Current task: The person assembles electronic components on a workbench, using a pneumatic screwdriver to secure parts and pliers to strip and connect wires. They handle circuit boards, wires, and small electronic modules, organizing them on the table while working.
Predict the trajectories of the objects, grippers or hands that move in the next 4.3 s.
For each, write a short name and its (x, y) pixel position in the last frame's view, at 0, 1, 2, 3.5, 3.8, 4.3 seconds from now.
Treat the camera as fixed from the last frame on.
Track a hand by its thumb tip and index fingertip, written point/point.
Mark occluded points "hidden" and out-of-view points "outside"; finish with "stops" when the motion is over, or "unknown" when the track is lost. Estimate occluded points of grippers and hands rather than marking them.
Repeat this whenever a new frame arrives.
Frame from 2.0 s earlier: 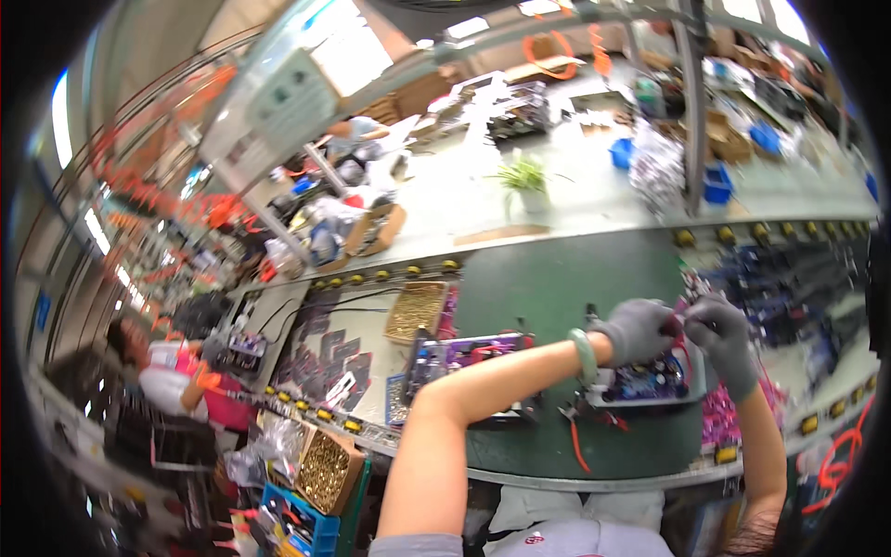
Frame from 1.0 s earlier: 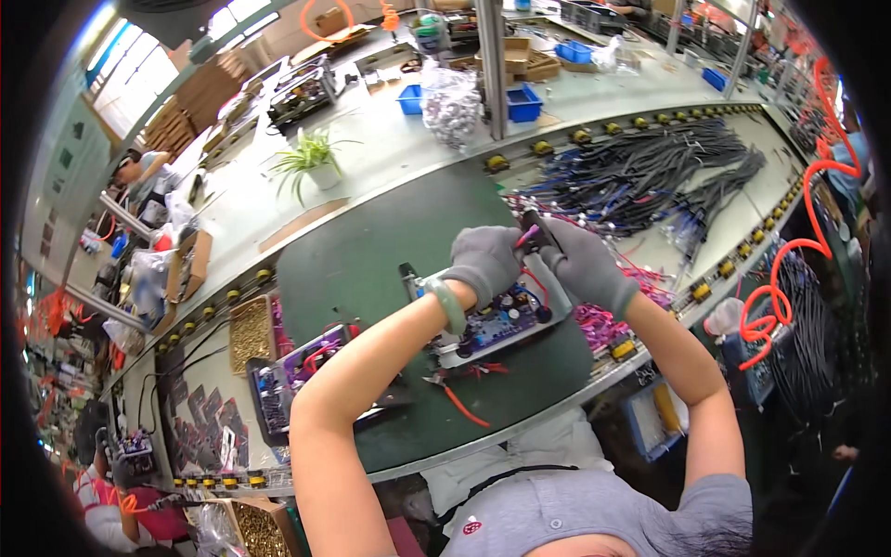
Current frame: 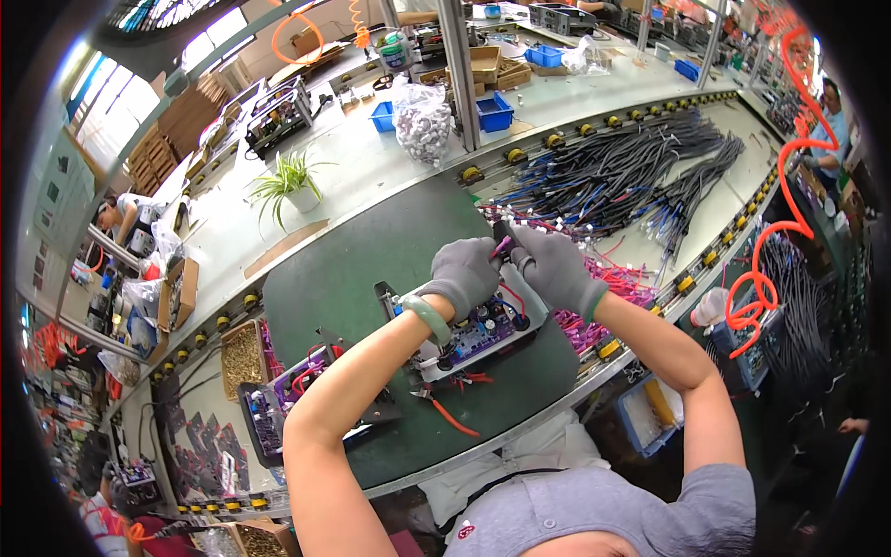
left hand: (497, 260)/(487, 261) (481, 267)/(479, 264) (486, 265)/(481, 263) (325, 363)/(323, 366) (336, 344)/(331, 344) (232, 430)/(231, 424)
right hand: (517, 250)/(519, 246) (516, 257)/(515, 235) (517, 259)/(517, 245) (497, 249)/(500, 238) (496, 250)/(497, 239) (601, 268)/(598, 268)

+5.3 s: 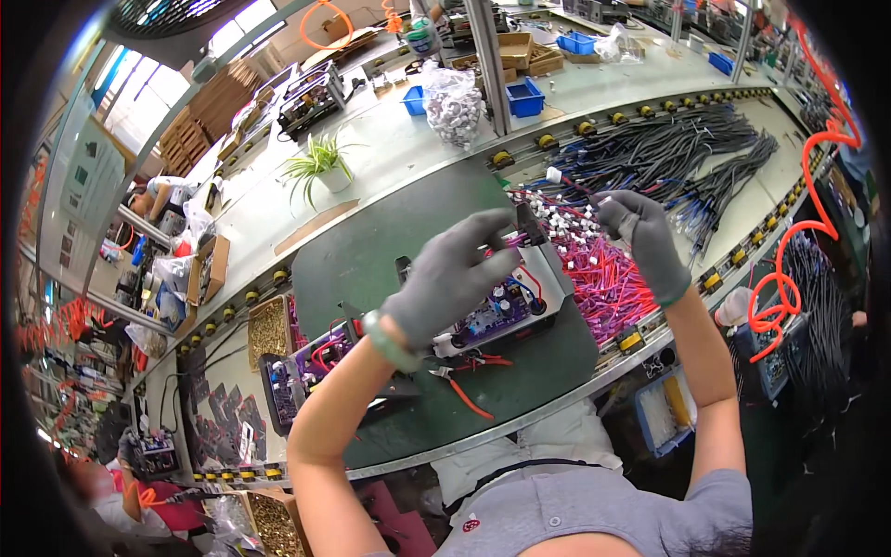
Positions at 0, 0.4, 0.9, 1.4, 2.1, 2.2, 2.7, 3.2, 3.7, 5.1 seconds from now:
thin wire with white connector: (578, 189) (475, 244) (478, 250) (480, 248) (480, 249) (479, 246) (475, 248) (428, 275) (428, 285) (422, 277)
left hand: (506, 255)/(505, 226) (462, 259)/(462, 254) (453, 277)/(450, 279) (455, 281)/(451, 281) (457, 289)/(452, 286) (459, 289)/(448, 280) (451, 262)/(446, 246) (433, 280)/(422, 273) (419, 298)/(405, 302) (409, 286)/(401, 286)
right hand: (602, 206)/(593, 213) (506, 258)/(502, 238) (516, 250)/(512, 236) (519, 249)/(514, 238) (520, 247)/(515, 240) (520, 248)/(515, 240) (517, 255)/(510, 239) (437, 283)/(435, 272) (444, 275)/(442, 275) (428, 269)/(428, 267)

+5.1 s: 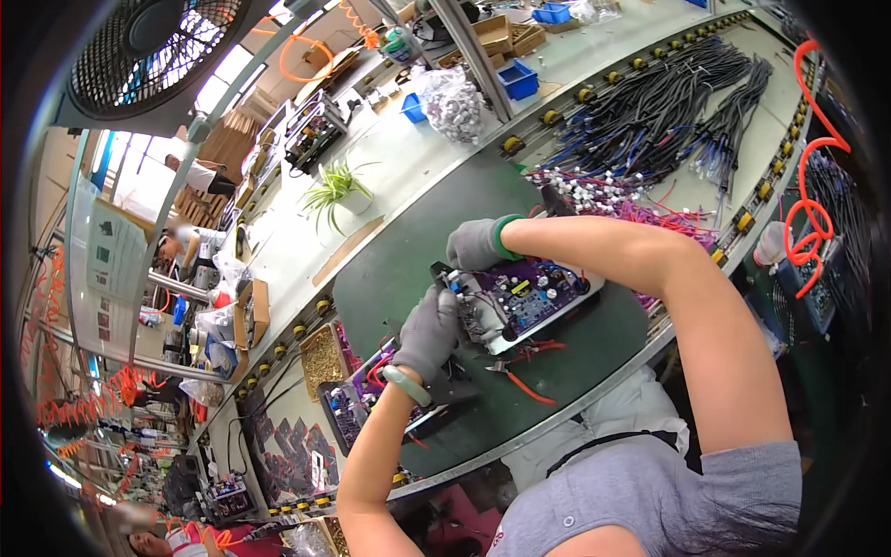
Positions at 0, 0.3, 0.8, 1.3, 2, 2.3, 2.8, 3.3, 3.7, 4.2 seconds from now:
open metal chassis with purple circuit board: (522, 290) (520, 287) (512, 261) stops
open metal chassis with purple circuit board: (376, 394) (376, 394) (376, 394) (376, 394) (394, 400) (404, 390) (382, 409) (388, 397) (390, 390) hidden
black power cable with blue and brown leads: hidden hidden hidden (629, 162) (665, 95) (574, 269) (455, 349) (493, 342) (518, 334) (586, 290)
left hand: (449, 290)/(442, 292) (454, 300)/(451, 295) (348, 362)/(332, 345) (315, 421)/(316, 412) (369, 423)/(348, 408) (362, 424)/(357, 406) (353, 435)/(327, 421) (438, 378)/(427, 366) (439, 381)/(432, 379) (405, 403)/(401, 389)
right hand: (465, 269)/(465, 267) (461, 256)/(456, 248) (561, 337)/(561, 335) (617, 180)/(612, 173) (663, 122)/(664, 118) (574, 291)/(552, 272) (460, 356)/(417, 359) (454, 352)/(446, 346) (467, 358)/(469, 351) (443, 374)/(441, 364)

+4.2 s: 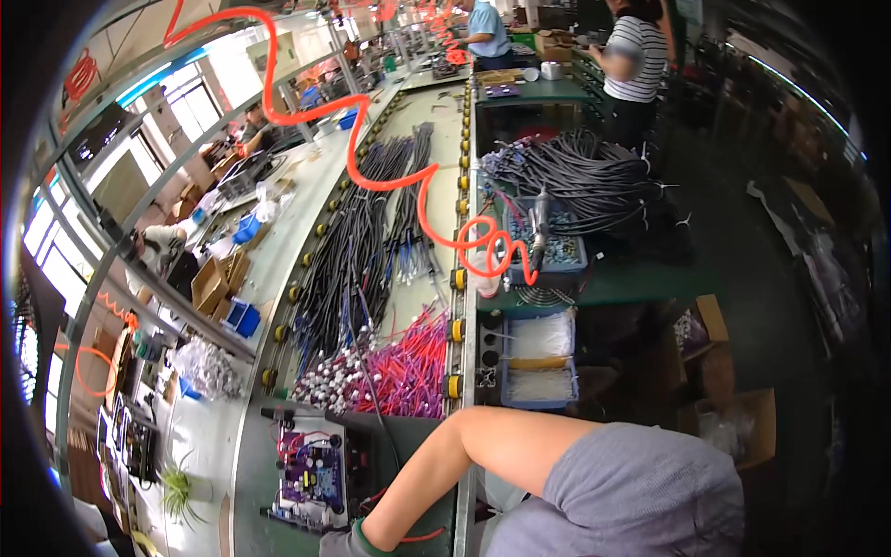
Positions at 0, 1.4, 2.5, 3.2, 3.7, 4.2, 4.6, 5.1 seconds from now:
black power cable with blue and brown leads: (390, 443) hidden (405, 426) (405, 422) (408, 426) (399, 439) stops
black power cable with blue and brown leads: hidden hidden hidden hidden hidden hidden (353, 290) (372, 291)
left hand: outside outside outside outside outside outside (346, 525)/(311, 501) (340, 530)/(314, 504)
right hand: outside outside outside/(300, 548) outside outside/(301, 554) outside (356, 322)/(344, 315) (372, 285)/(365, 283)

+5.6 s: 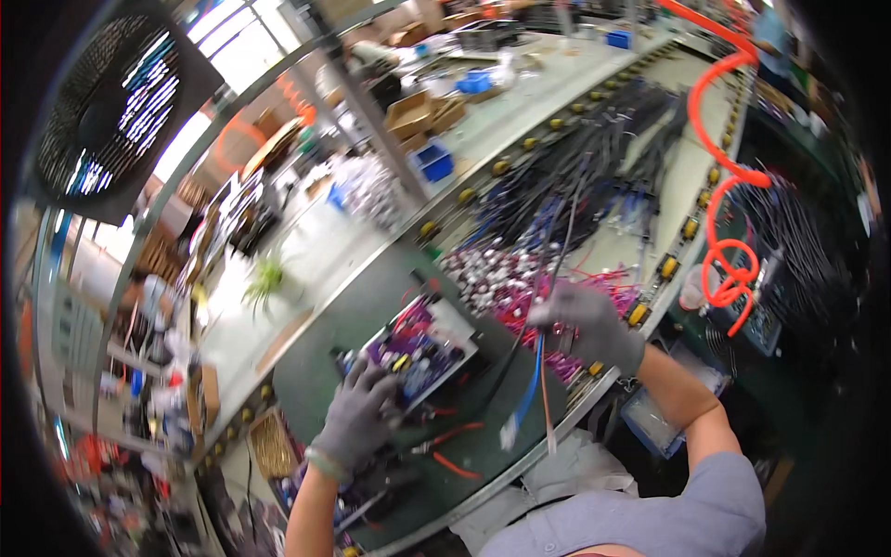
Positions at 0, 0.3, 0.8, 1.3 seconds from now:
black power cable with blue and brown leads: (560, 265) (512, 272) (509, 268) (507, 276)
left hand: (397, 414)/(399, 380) (408, 421)/(403, 389) (450, 312)/(447, 296) (461, 338)/(453, 318)
right hand: (539, 334)/(534, 317) (475, 305)/(457, 291) (473, 306)/(448, 299) (471, 319)/(464, 312)

